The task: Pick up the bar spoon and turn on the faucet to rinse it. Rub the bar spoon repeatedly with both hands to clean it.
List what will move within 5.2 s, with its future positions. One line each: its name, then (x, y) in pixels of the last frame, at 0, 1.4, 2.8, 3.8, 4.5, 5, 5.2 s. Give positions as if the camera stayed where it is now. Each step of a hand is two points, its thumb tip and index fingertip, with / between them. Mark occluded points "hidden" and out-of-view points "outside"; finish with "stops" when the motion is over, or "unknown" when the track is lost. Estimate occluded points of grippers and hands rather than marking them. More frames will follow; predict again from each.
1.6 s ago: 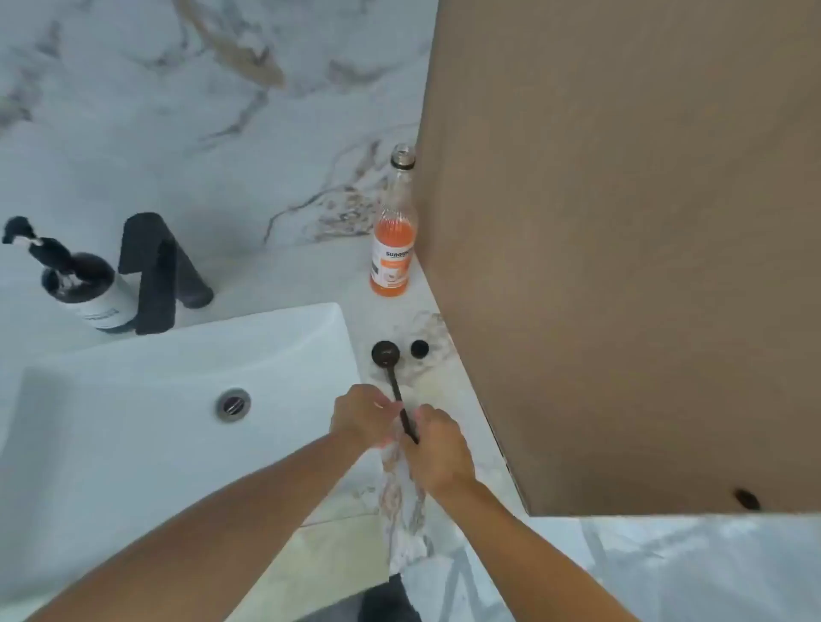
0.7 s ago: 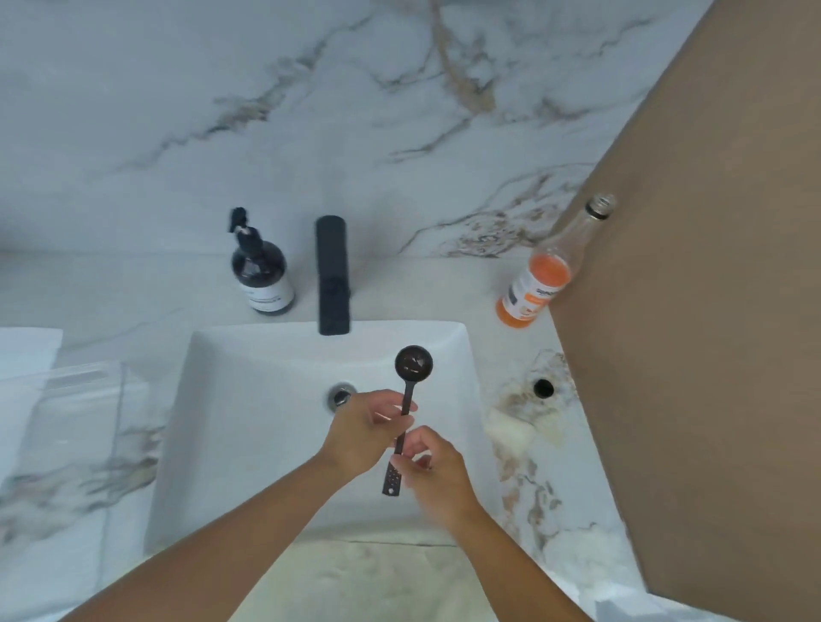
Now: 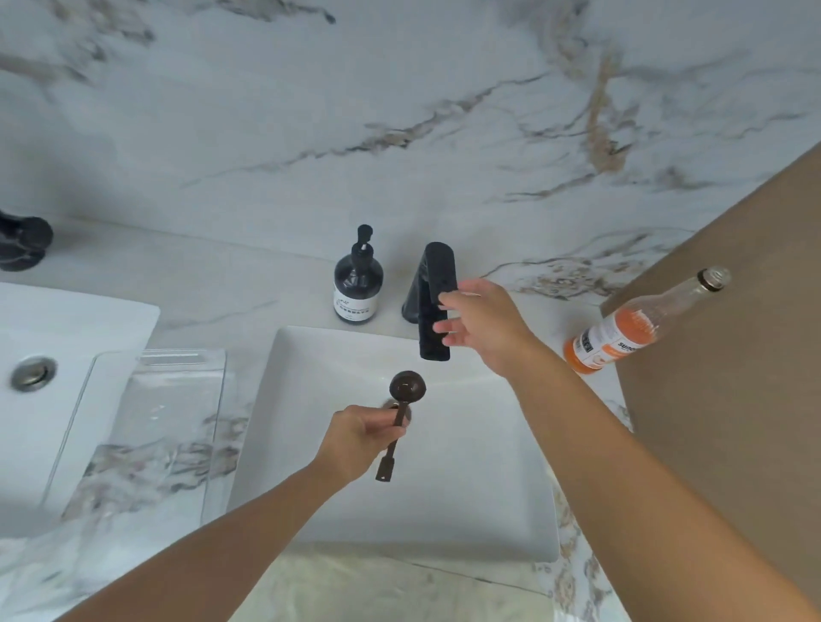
dark long-handled bar spoon: (396, 426) (407, 432) (434, 429) (463, 336) (473, 354) (459, 352) (458, 351)
left hand: (397, 434)/(406, 431) (417, 392)/(424, 407) (414, 377)/(426, 362) (427, 390)/(445, 381) (431, 368)/(454, 363) (425, 354)/(423, 377) (423, 373)/(445, 378)
right hand: (445, 297)/(444, 289) (421, 388)/(411, 374) (426, 397)/(434, 434) (444, 363)/(429, 371) (452, 357)/(425, 351) (429, 350)/(414, 357) (421, 357)/(409, 362)

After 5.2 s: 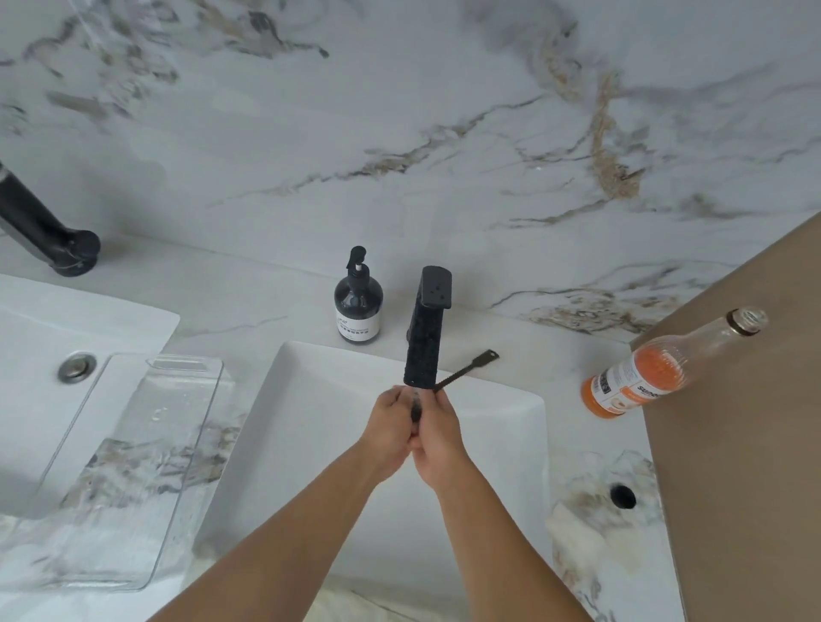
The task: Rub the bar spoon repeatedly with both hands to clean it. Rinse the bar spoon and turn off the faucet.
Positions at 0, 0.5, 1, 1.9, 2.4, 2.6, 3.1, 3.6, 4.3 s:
dark long-handled bar spoon: (450, 380) (432, 381) (446, 387) (404, 414) (377, 418) (340, 408) (413, 407) (478, 432) (462, 408)
left hand: (411, 400)/(432, 407) (401, 439)/(426, 413) (413, 390)/(433, 410) (354, 421)/(371, 445) (316, 412)/(327, 432) (292, 376)/(292, 405) (352, 384)/(360, 396) (426, 398)/(434, 399) (403, 385)/(420, 395)
right hand: (411, 383)/(400, 387) (398, 422)/(388, 404) (409, 410)/(398, 397) (426, 365)/(440, 397) (425, 378)/(430, 392) (404, 393)/(389, 405) (478, 417)/(462, 416) (542, 466)/(522, 460) (445, 321)/(442, 274)

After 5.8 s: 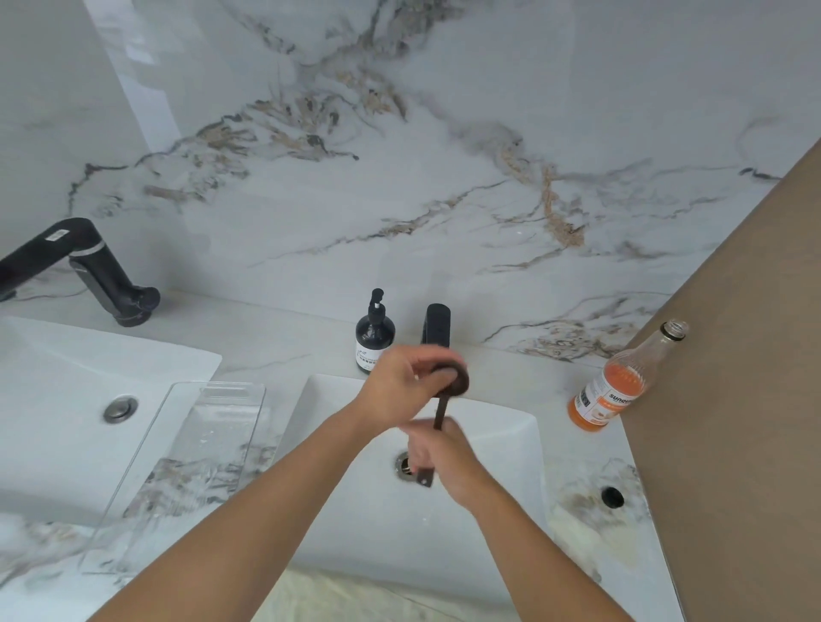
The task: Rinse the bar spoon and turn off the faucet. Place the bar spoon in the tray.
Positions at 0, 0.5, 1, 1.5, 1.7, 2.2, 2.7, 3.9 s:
dark long-handled bar spoon: (439, 421) (410, 429) (403, 428) (417, 440) (409, 441) (397, 451) (245, 440) (203, 475)
left hand: (448, 373)/(463, 370) (396, 377)/(402, 369) (406, 395)/(401, 378) (363, 455)/(367, 426) (360, 453)/(364, 422) (347, 465)/(351, 427) (241, 408)/(242, 387) (212, 446)/(210, 450)
right hand: (404, 437)/(432, 449) (397, 452)/(409, 469) (414, 470)/(407, 470) (463, 449)/(459, 439) (455, 449)/(453, 439) (445, 457)/(447, 447) (227, 503)/(230, 521) (198, 528)/(184, 521)

